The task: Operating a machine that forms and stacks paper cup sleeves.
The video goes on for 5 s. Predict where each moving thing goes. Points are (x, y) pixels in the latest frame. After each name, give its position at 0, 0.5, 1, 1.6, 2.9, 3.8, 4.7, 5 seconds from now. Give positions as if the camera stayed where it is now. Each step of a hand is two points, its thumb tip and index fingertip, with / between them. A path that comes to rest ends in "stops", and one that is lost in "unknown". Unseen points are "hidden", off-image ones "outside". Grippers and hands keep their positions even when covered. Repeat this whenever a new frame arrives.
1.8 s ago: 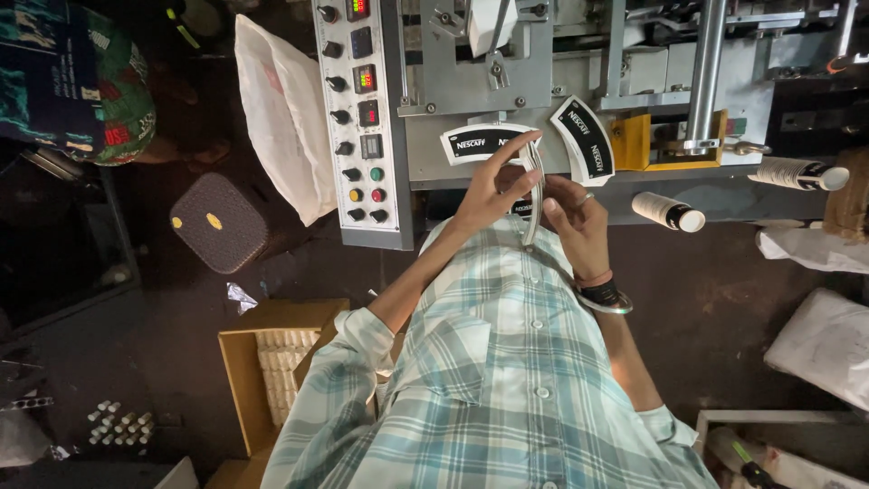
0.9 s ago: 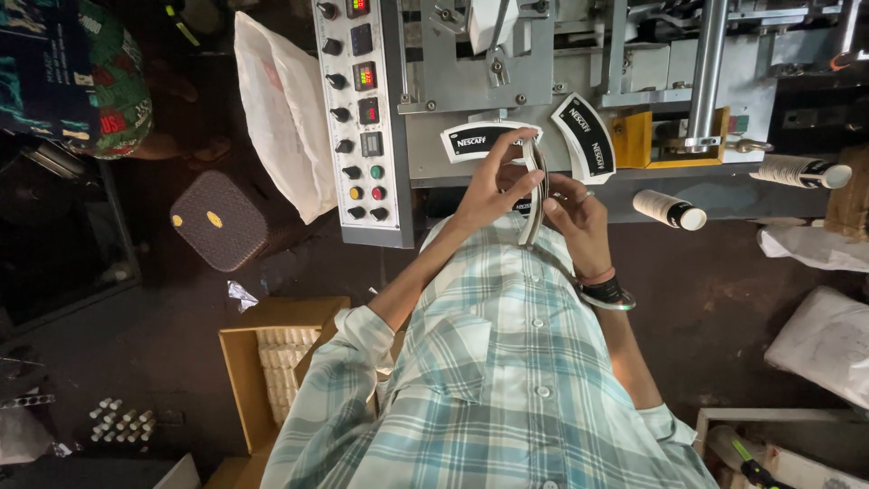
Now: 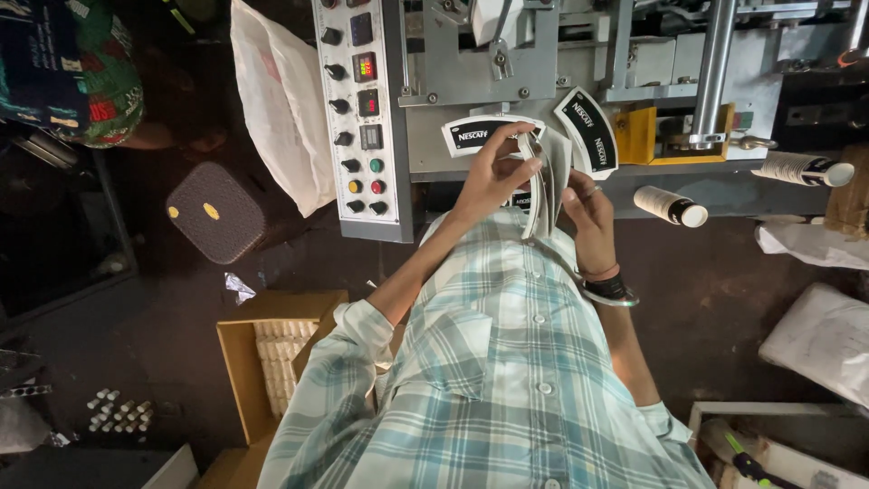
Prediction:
thin bundle of Nescafe cup sleeves: (542, 183) (547, 183) (540, 185) (544, 186) (532, 177) (520, 187) (499, 133) hidden
left hand: (538, 165)/(532, 129) (535, 163)/(531, 131) (542, 168)/(539, 127) (539, 172)/(537, 130) (548, 184)/(534, 119) (526, 180)/(519, 153) (472, 156)/(455, 111) (500, 151)/(490, 112)
right hand: (566, 192)/(560, 172) (577, 192)/(566, 176) (552, 196)/(558, 171) (575, 195)/(571, 176) (533, 209)/(543, 172) (525, 228)/(531, 198) (575, 153)/(605, 127) (584, 147)/(613, 119)

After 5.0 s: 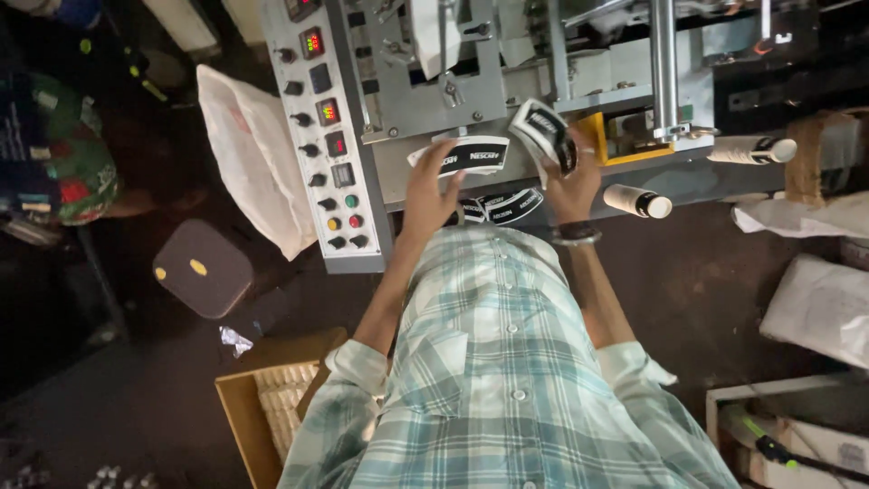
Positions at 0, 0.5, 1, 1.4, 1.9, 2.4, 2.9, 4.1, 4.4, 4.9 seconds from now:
thin bundle of Nescafe cup sleeves: (546, 134) (496, 180) (469, 174) (464, 152) hidden hidden hidden hidden hidden hidden
thin bundle of Nescafe cup sleeves: hidden hidden hidden hidden (542, 140) (545, 142) (548, 141) (481, 200) (479, 216) (472, 218)
left hand: (464, 175)/(448, 142) (496, 180)/(486, 171) (456, 185)/(441, 154) (443, 184)/(417, 137) (438, 183)/(421, 143) (433, 183)/(418, 143) (439, 180)/(418, 141) (484, 208)/(470, 166) (480, 214)/(471, 201) (478, 213)/(468, 194)
right hand: (543, 160)/(565, 130) (509, 212)/(515, 179) (492, 198)/(497, 166) (490, 169)/(512, 130) (531, 170)/(562, 142) (546, 173)/(572, 147) (557, 175)/(574, 149) (491, 235)/(493, 200) (485, 252)/(484, 210) (491, 252)/(496, 236)

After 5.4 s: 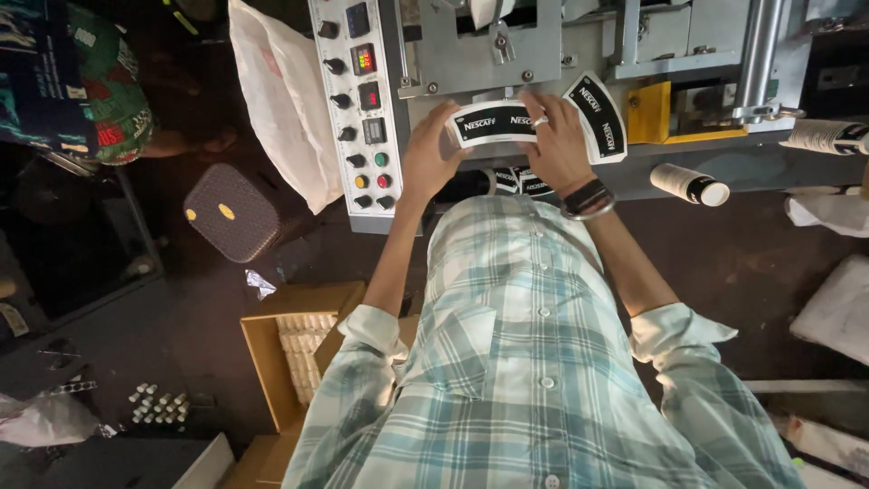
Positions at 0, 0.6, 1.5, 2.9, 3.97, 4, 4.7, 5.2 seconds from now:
thick stack of Nescafe cup sleeves: (497, 125) (497, 125) (497, 125) (497, 125) (492, 117) (492, 118) (554, 113) (568, 122)
small pile of Nescafe cup sleeves: (599, 117) (590, 116) (530, 153) (502, 161) hidden hidden hidden hidden
left hand: (470, 151)/(455, 105) (474, 147)/(460, 93) (525, 151)/(497, 86) (506, 153)/(500, 135) (469, 161)/(463, 89) (469, 161)/(464, 88) (528, 151)/(525, 85) (557, 148)/(547, 87)
right hand: (524, 145)/(525, 93) (586, 145)/(620, 114) (529, 209)/(545, 151) (526, 192)/(536, 171) (506, 160)/(509, 83) (506, 159)/(509, 81) (567, 154)/(615, 84) (576, 168)/(632, 90)

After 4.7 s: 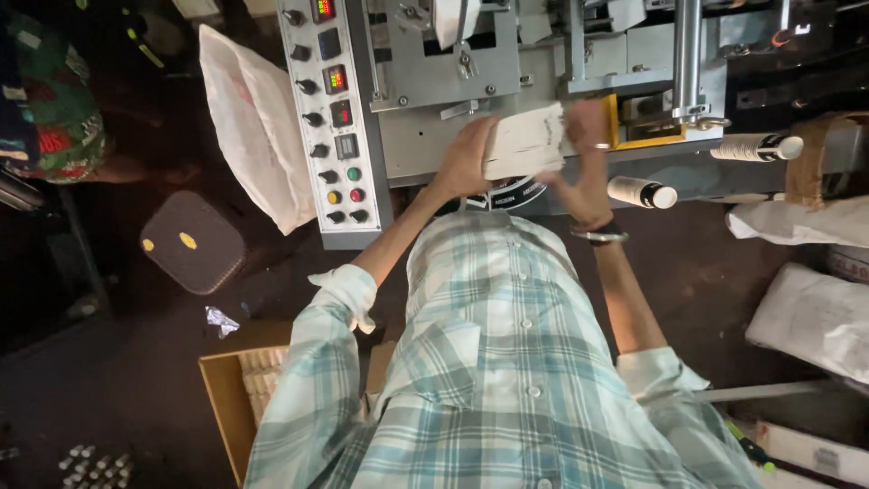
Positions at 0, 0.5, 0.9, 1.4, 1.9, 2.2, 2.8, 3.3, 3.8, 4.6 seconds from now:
left hand: (502, 178)/(496, 119) (529, 175)/(516, 120) (529, 179)/(512, 114) (528, 182)/(514, 120) (526, 181)/(514, 124) (531, 179)/(516, 121) (527, 181)/(518, 123) (522, 183)/(510, 120) stops
right hand: (539, 179)/(577, 116) (548, 190)/(593, 120) (566, 200)/(622, 138) (599, 149)/(643, 77) (572, 117)/(565, 98) (550, 183)/(573, 110) (519, 223)/(556, 173) (522, 218)/(551, 172) (534, 201)/(547, 172) (541, 192)/(548, 180)

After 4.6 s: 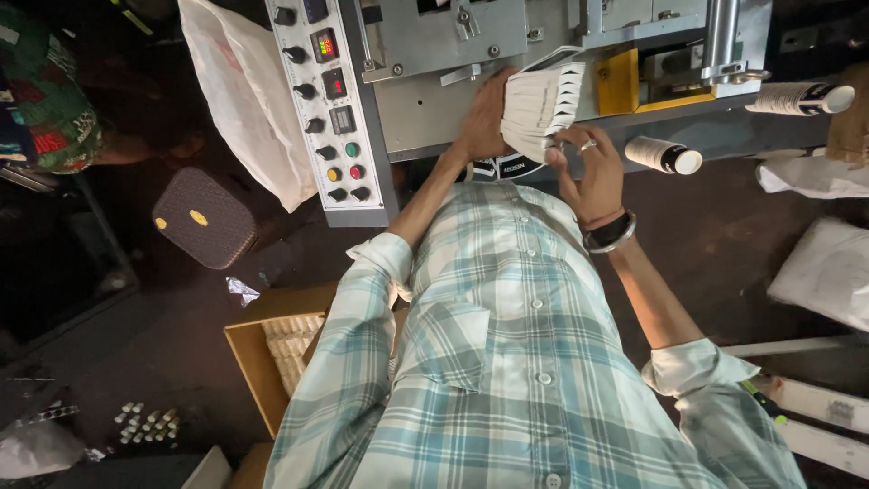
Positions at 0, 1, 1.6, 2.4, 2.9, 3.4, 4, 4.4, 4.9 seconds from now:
single Nescafe cup sleeve: hidden (520, 146) (517, 145) (668, 133) (641, 180) (543, 174) (527, 173) (534, 159) (534, 159)
right hand: (552, 151)/(561, 137) (542, 143)/(547, 136) (549, 128)/(551, 131) (733, 127)/(743, 116) (684, 179)/(690, 168) (577, 174)/(576, 170) (561, 168)/(558, 165) (553, 175)/(568, 140) (551, 183)/(555, 162)

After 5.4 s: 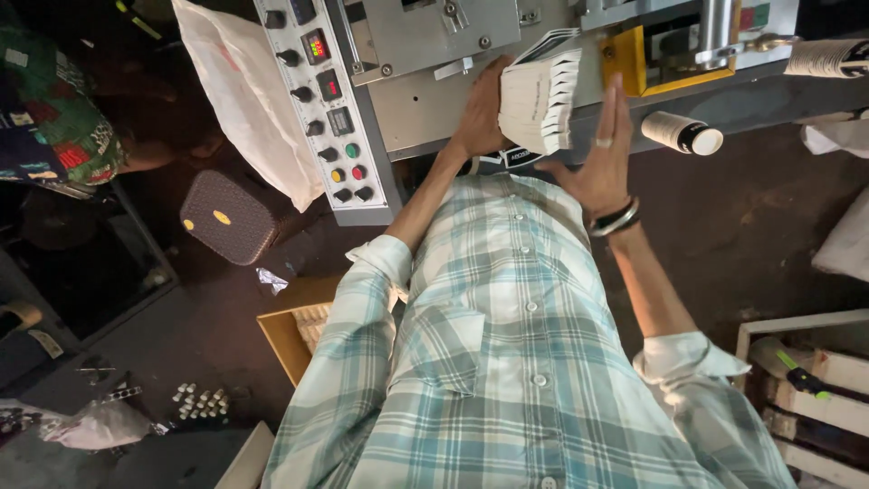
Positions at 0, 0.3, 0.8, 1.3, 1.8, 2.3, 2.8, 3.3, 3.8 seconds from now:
thick stack of Nescafe cup sleeves: (539, 98) (536, 86) (530, 85) (546, 127) (558, 107) (549, 104) (559, 86) (556, 70) (572, 78)
left hand: (532, 131)/(515, 63) (535, 123)/(510, 53) (524, 120)/(509, 55) (528, 138)/(554, 45) (572, 126)/(570, 68) (534, 127)/(538, 36) (513, 116)/(533, 46) (521, 108)/(527, 31) (551, 110)/(540, 39)
right hand: (534, 166)/(614, 89) (537, 140)/(566, 26) (536, 125)/(558, 29) (551, 175)/(558, 148) (530, 163)/(526, 137) (536, 159)/(563, 120) (573, 106)/(588, 43) (575, 112)/(576, 49) (623, 100)/(704, 28)

